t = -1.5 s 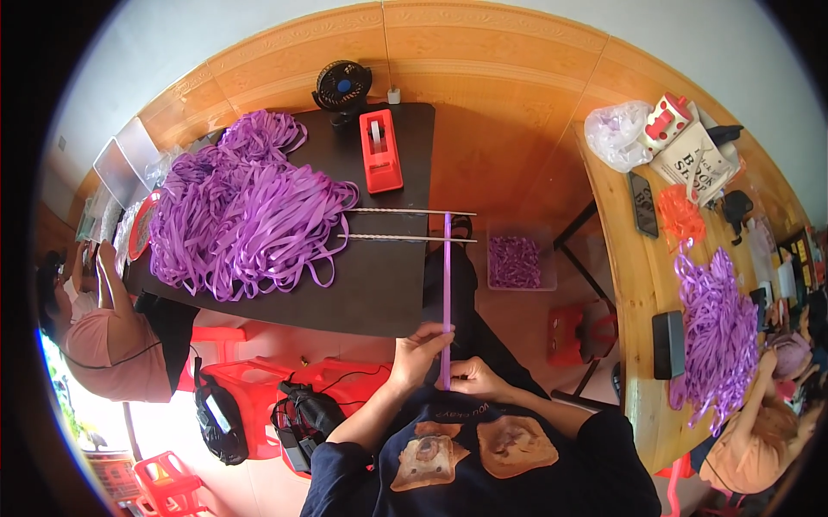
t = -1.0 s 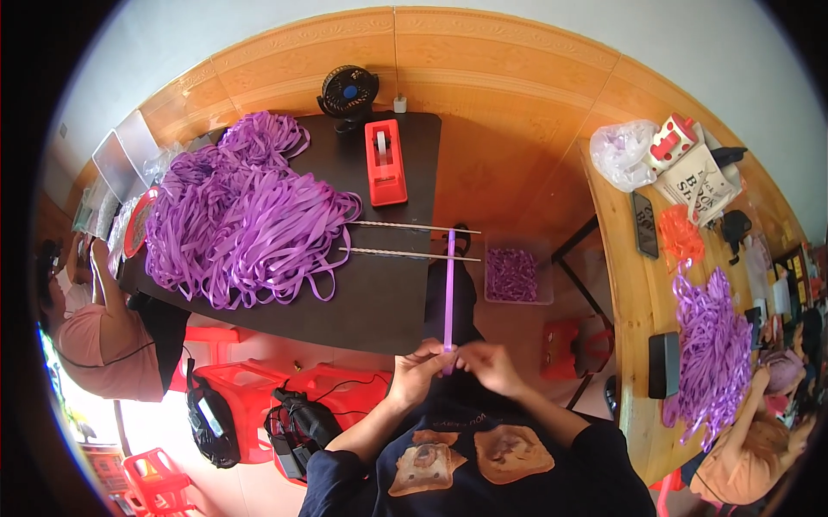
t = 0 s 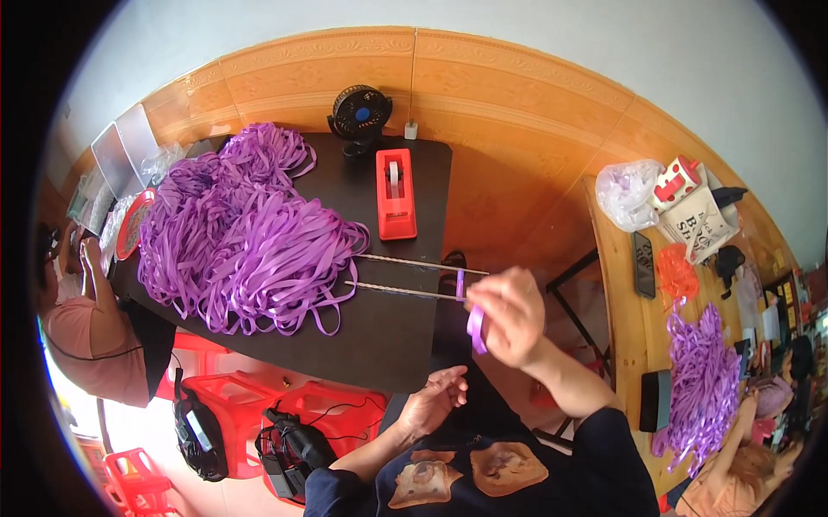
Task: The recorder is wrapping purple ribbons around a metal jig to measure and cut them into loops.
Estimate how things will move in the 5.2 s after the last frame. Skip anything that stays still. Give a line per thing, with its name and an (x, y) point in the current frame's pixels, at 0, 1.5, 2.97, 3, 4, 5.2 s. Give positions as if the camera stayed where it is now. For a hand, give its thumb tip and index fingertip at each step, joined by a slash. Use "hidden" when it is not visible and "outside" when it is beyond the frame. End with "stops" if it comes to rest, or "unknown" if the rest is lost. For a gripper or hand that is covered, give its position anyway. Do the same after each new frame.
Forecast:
purple satin ribbon: (474, 318) (457, 302) (468, 317) (469, 317) (519, 335) (515, 366)
left hand: (444, 377)/(463, 373) (458, 337)/(466, 336) (460, 299)/(466, 284) (461, 297)/(465, 281) (514, 337)/(518, 338) (501, 364)/(505, 355)
right hand: (483, 311)/(477, 293) (488, 328)/(487, 323) (490, 377)/(487, 368) (491, 376)/(487, 366) (537, 342)/(539, 324) (521, 370)/(524, 363)

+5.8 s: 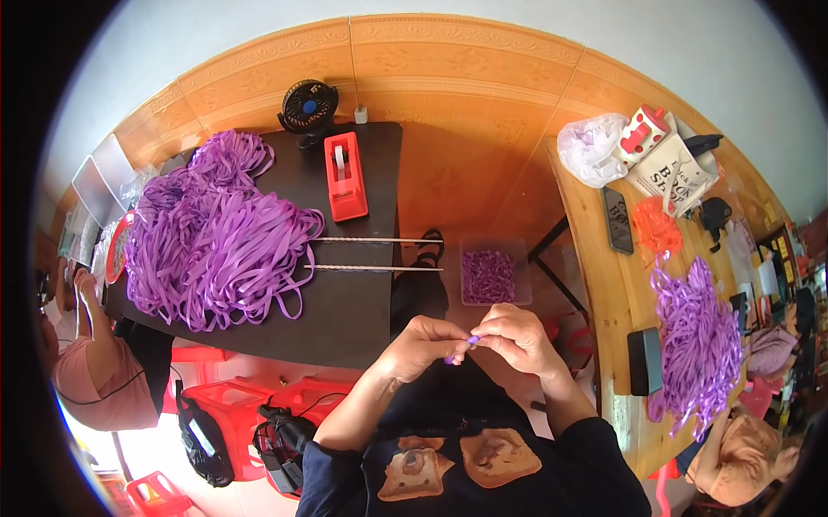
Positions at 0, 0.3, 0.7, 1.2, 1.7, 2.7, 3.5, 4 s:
purple satin ribbon: (471, 341) (470, 347) (471, 345) (464, 338) (447, 265) (420, 252) (421, 314) (420, 320)
left hand: (464, 345)/(472, 346) (464, 353)/(470, 357) (461, 355)/(469, 347) (460, 344)/(465, 345) (448, 280)/(450, 274) (424, 273)/(427, 264) (427, 367)/(430, 368) (422, 371)/(422, 373)
right hand: (480, 344)/(479, 336) (480, 351)/(480, 346) (480, 354)/(480, 344) (487, 321)/(483, 316) (458, 236)/(453, 229) (412, 227)/(415, 221) (424, 369)/(423, 375) (421, 402)/(417, 401)

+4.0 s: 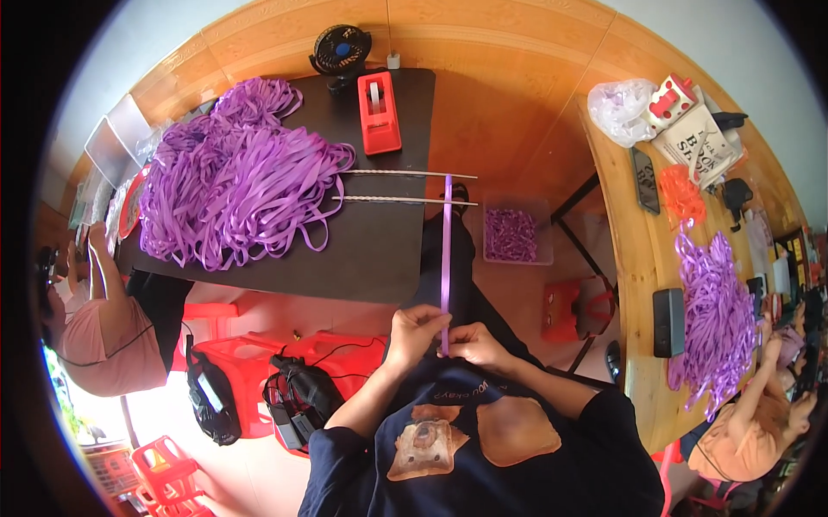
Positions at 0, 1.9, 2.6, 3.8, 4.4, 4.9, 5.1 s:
purple satin ribbon: (446, 265) (449, 251) (453, 162) (450, 231) stops
left hand: (446, 318)/(446, 319) (437, 313)/(442, 309) (463, 252)/(466, 238) (452, 255)/(462, 254) (451, 259)/(460, 256) (445, 280)/(452, 277) (446, 281)/(453, 278)
right hand: (443, 352)/(439, 351) (446, 276)/(444, 263) (450, 138)/(448, 149) (476, 280)/(475, 271) (459, 308)/(455, 298) (455, 309)/(447, 297) (462, 303)/(456, 290)

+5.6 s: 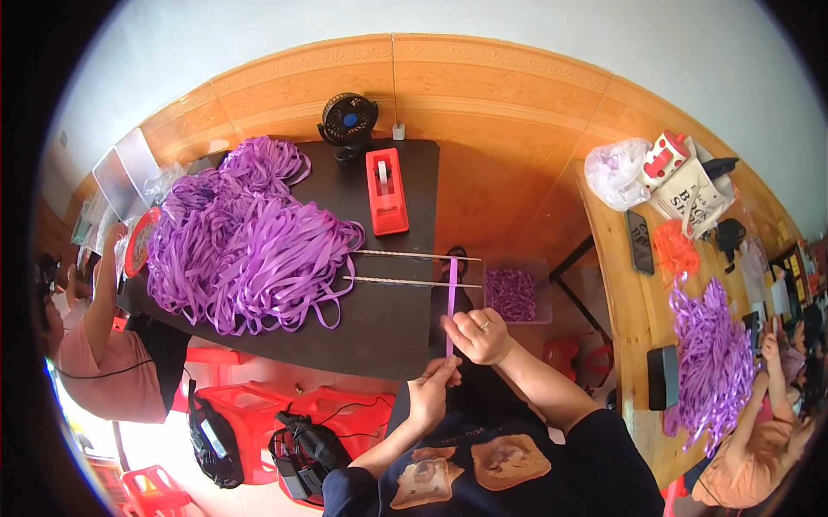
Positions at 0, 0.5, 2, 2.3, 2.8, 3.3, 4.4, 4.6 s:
purple satin ribbon: (452, 305) (454, 295) (451, 277) (447, 273) (448, 273) (451, 276) (446, 277) (455, 273)
left hand: (450, 360)/(458, 361) (456, 362)/(459, 352) (452, 278)/(459, 269) (449, 283)/(453, 274) (464, 293)/(460, 284) (434, 280)/(458, 286) (416, 280)/(460, 284) (425, 278)/(467, 283)
right hand: (455, 329)/(449, 321) (456, 301)/(455, 290) (461, 282)/(454, 278) (453, 298)/(446, 287) (450, 301)/(446, 304) (453, 304)/(450, 309) (503, 284)/(483, 268) (409, 192)/(409, 197)

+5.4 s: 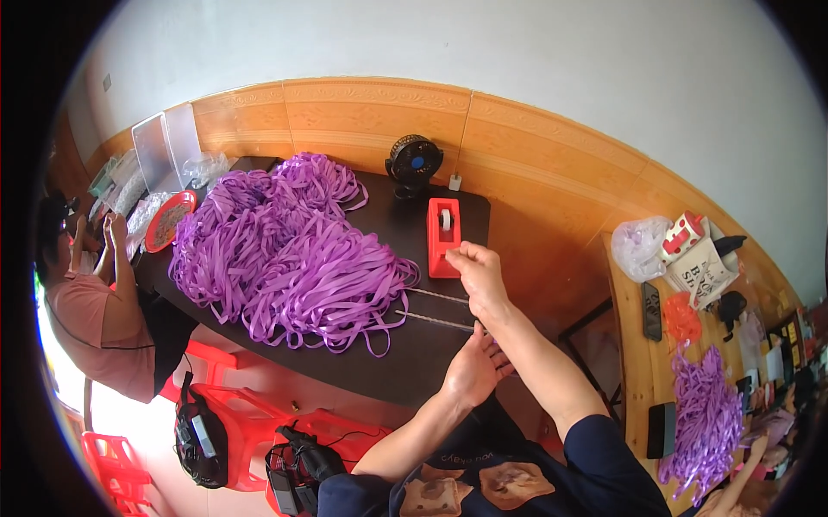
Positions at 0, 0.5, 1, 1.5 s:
right hand: (451, 251)/(451, 257) (449, 270)/(453, 276) (502, 311)/(503, 319) (503, 325)/(506, 328)

